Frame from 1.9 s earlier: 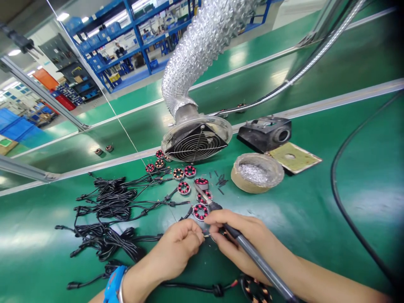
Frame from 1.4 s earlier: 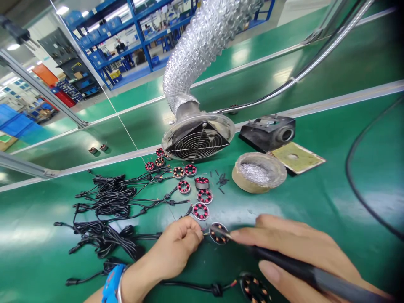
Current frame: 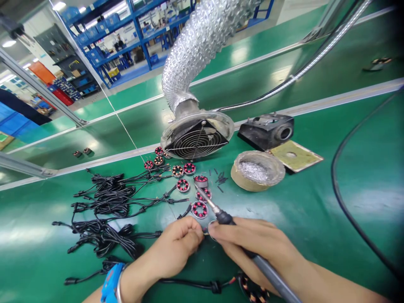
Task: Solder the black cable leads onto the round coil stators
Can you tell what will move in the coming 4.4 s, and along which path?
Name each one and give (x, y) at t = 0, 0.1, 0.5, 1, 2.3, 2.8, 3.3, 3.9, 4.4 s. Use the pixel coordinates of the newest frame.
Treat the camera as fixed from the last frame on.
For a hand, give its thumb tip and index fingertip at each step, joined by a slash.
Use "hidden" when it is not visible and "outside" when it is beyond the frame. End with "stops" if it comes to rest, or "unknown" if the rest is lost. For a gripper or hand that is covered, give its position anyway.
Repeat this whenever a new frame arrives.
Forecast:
soldering iron: (247, 250) (239, 251) (240, 254) (239, 251) (289, 278) (301, 277) (261, 252) (232, 234) (232, 235)
left hand: (207, 227)/(198, 242) (207, 229)/(198, 244) (204, 232)/(200, 245) (212, 233)/(199, 246) (205, 232)/(198, 243) (207, 233)/(197, 244) (207, 229)/(201, 242) (201, 235)/(199, 240) (203, 230)/(203, 241)
right hand: (227, 235)/(211, 233) (220, 237)/(206, 238) (222, 240)/(206, 241) (223, 243)/(208, 240) (266, 264)/(248, 265) (274, 262)/(256, 259) unknown

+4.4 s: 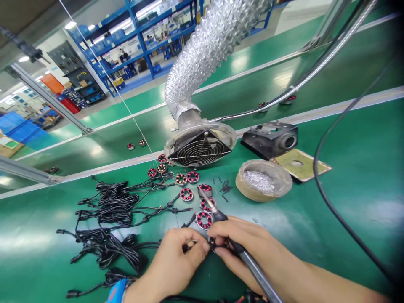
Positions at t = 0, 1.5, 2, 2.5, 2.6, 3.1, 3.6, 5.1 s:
soldering iron: (239, 249) hidden (244, 283) (229, 285) (224, 285) (229, 244) (128, 141) hidden
round stator with copper coils: (216, 243) hidden (238, 294) (213, 271) (206, 266) (196, 224) (128, 132) (131, 137)
round stator with copper coils: (254, 299) hidden hidden hidden (210, 286) (202, 244) (128, 144) (132, 142)
bundled black cable: (122, 252) (115, 293) outside (134, 294) (133, 291) (65, 275) (79, 145) (101, 139)
bundled black cable: (115, 277) (115, 277) outside outside outside (79, 284) (82, 148) (99, 142)
round stator with red coils: (204, 220) hidden (222, 254) (218, 236) stops
thin silver solder wire: (133, 118) (123, 178) (127, 161) (124, 156) (122, 153) (95, 176) hidden hidden
left hand: (209, 243)/(208, 254) (119, 239)/(132, 237) (111, 293)/(120, 284) (113, 296)/(129, 285) (110, 296)/(127, 285) (48, 276)/(68, 249) (83, 151)/(80, 149) unknown

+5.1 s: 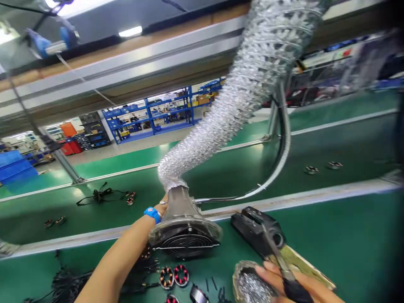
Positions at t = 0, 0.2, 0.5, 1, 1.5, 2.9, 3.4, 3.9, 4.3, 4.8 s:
round stator with copper coils: hidden (152, 201) outside outside outside stops
thin silver solder wire: hidden hidden (152, 223) (161, 260) (150, 272) (134, 251) (155, 235) (147, 226) (126, 235) (152, 257)

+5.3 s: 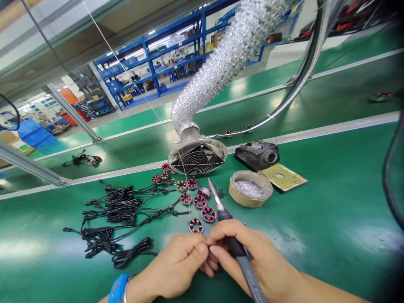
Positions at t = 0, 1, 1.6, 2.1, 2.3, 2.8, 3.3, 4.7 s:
soldering iron: (235, 244) (220, 254) (232, 247) (267, 244) (270, 240) (269, 241) (265, 243) (235, 254)
bundled black cable: (133, 252) (128, 249) (129, 246) (130, 246) (130, 246) (131, 246) (131, 245) (133, 243)
left hand: (208, 240)/(213, 266) (209, 248)/(215, 258) (210, 248)/(208, 258) (204, 236)/(201, 245) (203, 236)/(202, 246) (202, 237)/(203, 246) (203, 238)/(205, 247) (210, 242)/(203, 254)
right hand: (216, 243)/(213, 243) (213, 251)/(199, 251) (221, 242)/(211, 242) (238, 237)/(221, 217) (245, 235)/(234, 230) (242, 235)/(235, 234) (240, 238)/(232, 238) (220, 240)/(207, 243)

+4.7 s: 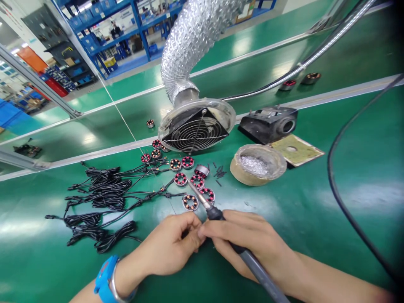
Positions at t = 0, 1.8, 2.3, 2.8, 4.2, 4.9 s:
soldering iron: (239, 247) (294, 251) (299, 259) (292, 243) (241, 241) (296, 275)
bundled black cable: (116, 237) (124, 232) (126, 231) (126, 231) (125, 233) (123, 234)
left hand: (206, 230)/(198, 242) (205, 223)/(197, 235) (205, 223)/(197, 235) (206, 221)/(196, 237) (207, 221)/(196, 237) (209, 223)/(198, 240)
right hand: (220, 230)/(204, 235) (262, 232)/(252, 243) (263, 236)/(250, 249) (253, 223)/(236, 209) (220, 229)/(208, 225) (244, 269)/(228, 247)

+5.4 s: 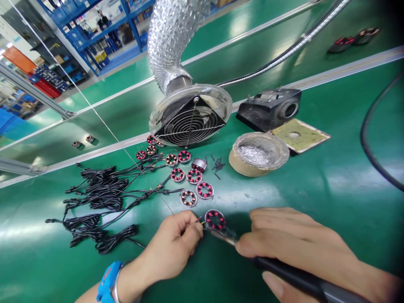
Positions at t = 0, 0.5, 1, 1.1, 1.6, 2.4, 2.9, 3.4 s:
soldering iron: (300, 279) (311, 279) (248, 242) (244, 239) (237, 240) (238, 226) (230, 231) (231, 233)
round stator with red coils: (215, 221) (215, 221) (216, 221) (216, 221) (218, 233) (230, 270) stops
round stator with copper coils: (188, 199) (188, 199) (188, 199) (188, 199) (188, 199) (189, 205) (204, 223) (205, 223)
bundled black cable: (117, 239) (118, 238) (116, 240) (116, 240) (116, 239) (113, 253) stops
thin silver solder wire: (105, 125) (105, 125) (105, 125) (105, 125) (105, 125) (122, 113) (110, 115) (120, 112)
left hand: (205, 221)/(196, 238) (208, 222)/(199, 239) (198, 218)/(192, 231) (202, 226)/(192, 234) (204, 232)/(202, 243) (179, 204)/(184, 204) (189, 213)/(193, 215) (189, 225)/(188, 227)
right hand: (263, 250)/(247, 256) (271, 255)/(261, 261) (224, 226)/(210, 223) (222, 226)/(209, 224) (221, 232)/(206, 233) (222, 228)/(211, 220) (216, 229)/(201, 218) (216, 226)/(202, 222)

